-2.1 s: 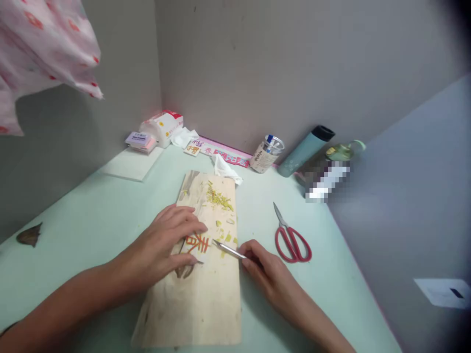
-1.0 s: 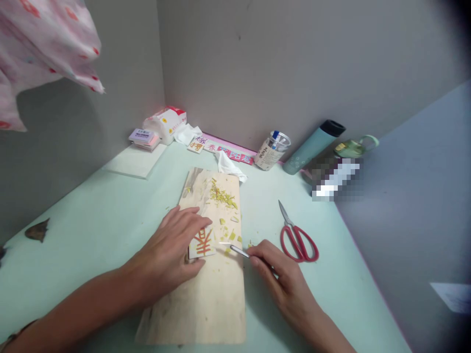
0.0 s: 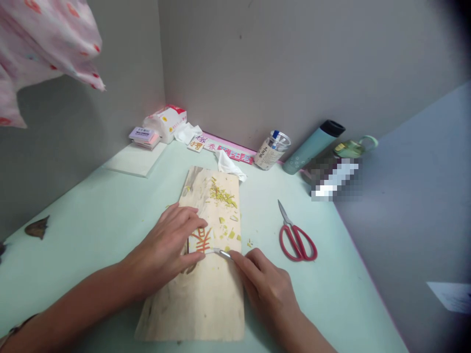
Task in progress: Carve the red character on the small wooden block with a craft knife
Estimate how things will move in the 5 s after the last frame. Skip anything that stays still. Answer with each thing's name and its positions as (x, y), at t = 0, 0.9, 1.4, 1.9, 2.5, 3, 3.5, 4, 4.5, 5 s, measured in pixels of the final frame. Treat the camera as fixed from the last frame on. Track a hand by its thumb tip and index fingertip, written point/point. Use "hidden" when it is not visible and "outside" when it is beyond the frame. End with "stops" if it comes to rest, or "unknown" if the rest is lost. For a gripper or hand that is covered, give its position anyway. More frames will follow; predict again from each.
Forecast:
small block with red character: (201, 240) (202, 240) (201, 240) (201, 240) (201, 239) (202, 239) (201, 237) (205, 249) (205, 252) (205, 252)
silver craft knife: (230, 257) (232, 249) (230, 253) (230, 253) (229, 250) (231, 250) (246, 238) (246, 247) (236, 254) (234, 254)
left hand: (201, 247)/(208, 229) (199, 246)/(208, 228) (198, 246)/(207, 228) (199, 246)/(207, 227) (198, 246)/(207, 228) (198, 246)/(207, 228) (199, 242)/(210, 217) (196, 258)/(213, 234) (200, 259)/(212, 240) (201, 260)/(208, 244)
right hand: (245, 266)/(231, 252) (247, 258)/(233, 245) (243, 261)/(230, 249) (243, 260)/(230, 246) (242, 259)/(230, 244) (242, 257)/(231, 244) (253, 243)/(243, 235) (253, 250)/(242, 241) (246, 266)/(236, 252) (245, 267)/(236, 254)

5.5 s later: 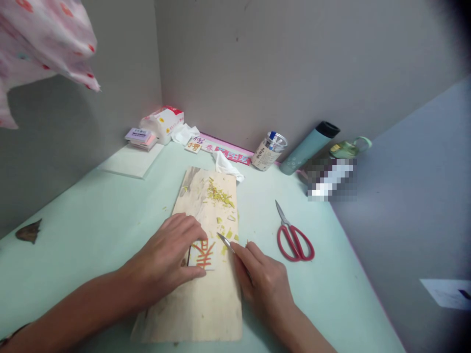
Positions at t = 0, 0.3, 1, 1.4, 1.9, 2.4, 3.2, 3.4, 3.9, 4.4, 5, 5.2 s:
silver craft knife: (232, 249) (236, 253) (236, 253) (242, 249) (232, 261) (229, 260) (227, 260) (228, 260) (228, 260) (228, 257) (229, 256) (228, 253)
left hand: (199, 263)/(205, 246) (195, 263)/(209, 244) (195, 260)/(208, 235) (181, 249)/(213, 229) (196, 254)/(210, 234) stops
right hand: (241, 258)/(233, 247) (245, 262)/(237, 250) (248, 256)/(236, 248) (251, 256)/(241, 248) (242, 268)/(232, 260) (238, 268)/(229, 259) (237, 265)/(227, 260) (238, 267)/(227, 261) (238, 267)/(228, 261) (238, 265)/(230, 256) (237, 263)/(229, 255) (236, 261)/(227, 253)

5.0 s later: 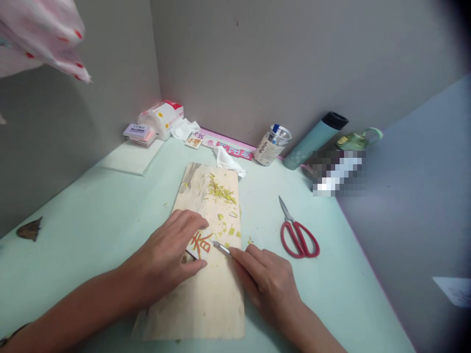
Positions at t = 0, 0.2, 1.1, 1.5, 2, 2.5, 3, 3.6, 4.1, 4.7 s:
silver craft knife: (230, 253) (229, 250) (229, 243) (229, 242) (231, 243) (230, 243) (233, 241) (236, 252) (235, 253) (231, 250)
left hand: (196, 252)/(209, 232) (196, 252)/(209, 232) (197, 251)/(210, 234) (194, 251)/(210, 233) (193, 253)/(211, 243) (195, 252)/(212, 245) (197, 252)/(214, 241) (198, 255)/(213, 227) (198, 253)/(211, 229) (198, 251)/(209, 231)
right hand: (239, 260)/(230, 251) (238, 258)/(229, 249) (241, 243)/(230, 240) (242, 242)/(230, 238) (238, 243)/(229, 238) (245, 246)/(233, 240) (245, 244)/(235, 239) (251, 260)/(237, 251) (249, 266)/(234, 252) (250, 266)/(235, 248)

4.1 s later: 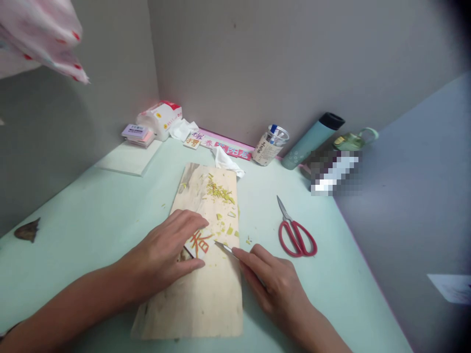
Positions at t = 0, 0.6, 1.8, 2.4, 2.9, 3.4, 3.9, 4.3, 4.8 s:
silver craft knife: (233, 253) (229, 249) (233, 251) (230, 251) (230, 250) (227, 248) (234, 231) (221, 235) (222, 231)
left hand: (196, 253)/(210, 229) (197, 251)/(207, 231) (195, 251)/(207, 231) (195, 251)/(207, 232) (195, 250)/(205, 234) (191, 253)/(200, 238) (190, 249)/(207, 222) (185, 248)/(208, 223) (191, 252)/(210, 225)
right hand: (247, 265)/(232, 252) (248, 265)/(233, 247) (247, 264)/(235, 248) (244, 266)/(233, 250) (246, 263)/(233, 248) (247, 266)/(228, 246) (216, 243)/(221, 237) (205, 237)/(212, 242) (209, 234)/(215, 232)

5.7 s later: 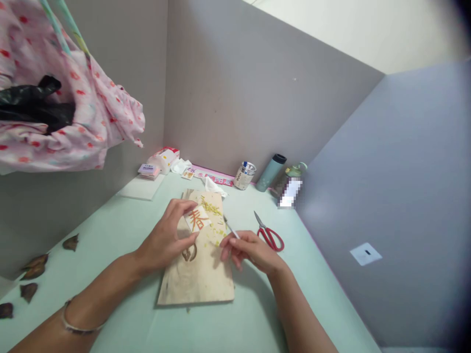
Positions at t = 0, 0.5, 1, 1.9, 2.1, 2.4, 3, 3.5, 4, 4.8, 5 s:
small block with red character: (197, 219) (199, 235) stops
silver craft knife: (234, 232) (228, 210) (239, 231) (214, 254) (213, 254) (213, 255) stops
left hand: (195, 228)/(198, 207) (198, 241)/(204, 221) (193, 247)/(204, 223) stops
right hand: (227, 239)/(221, 248) (226, 206)/(219, 206) (227, 232)/(225, 223) (207, 245)/(204, 244) (205, 244)/(203, 246) (204, 243)/(202, 246) (203, 247)/(199, 255) (205, 244)/(202, 251) stops

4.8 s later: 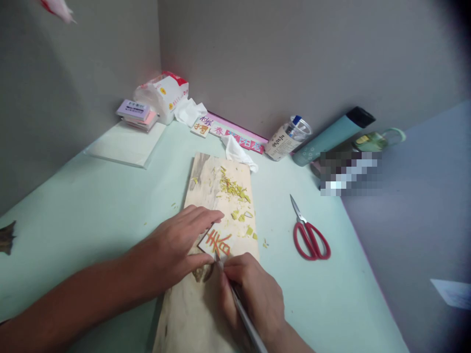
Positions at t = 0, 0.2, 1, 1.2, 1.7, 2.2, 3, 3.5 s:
silver craft knife: (241, 308) (242, 308) (230, 309) (227, 309) (232, 306) (235, 313) (241, 312) (250, 307)

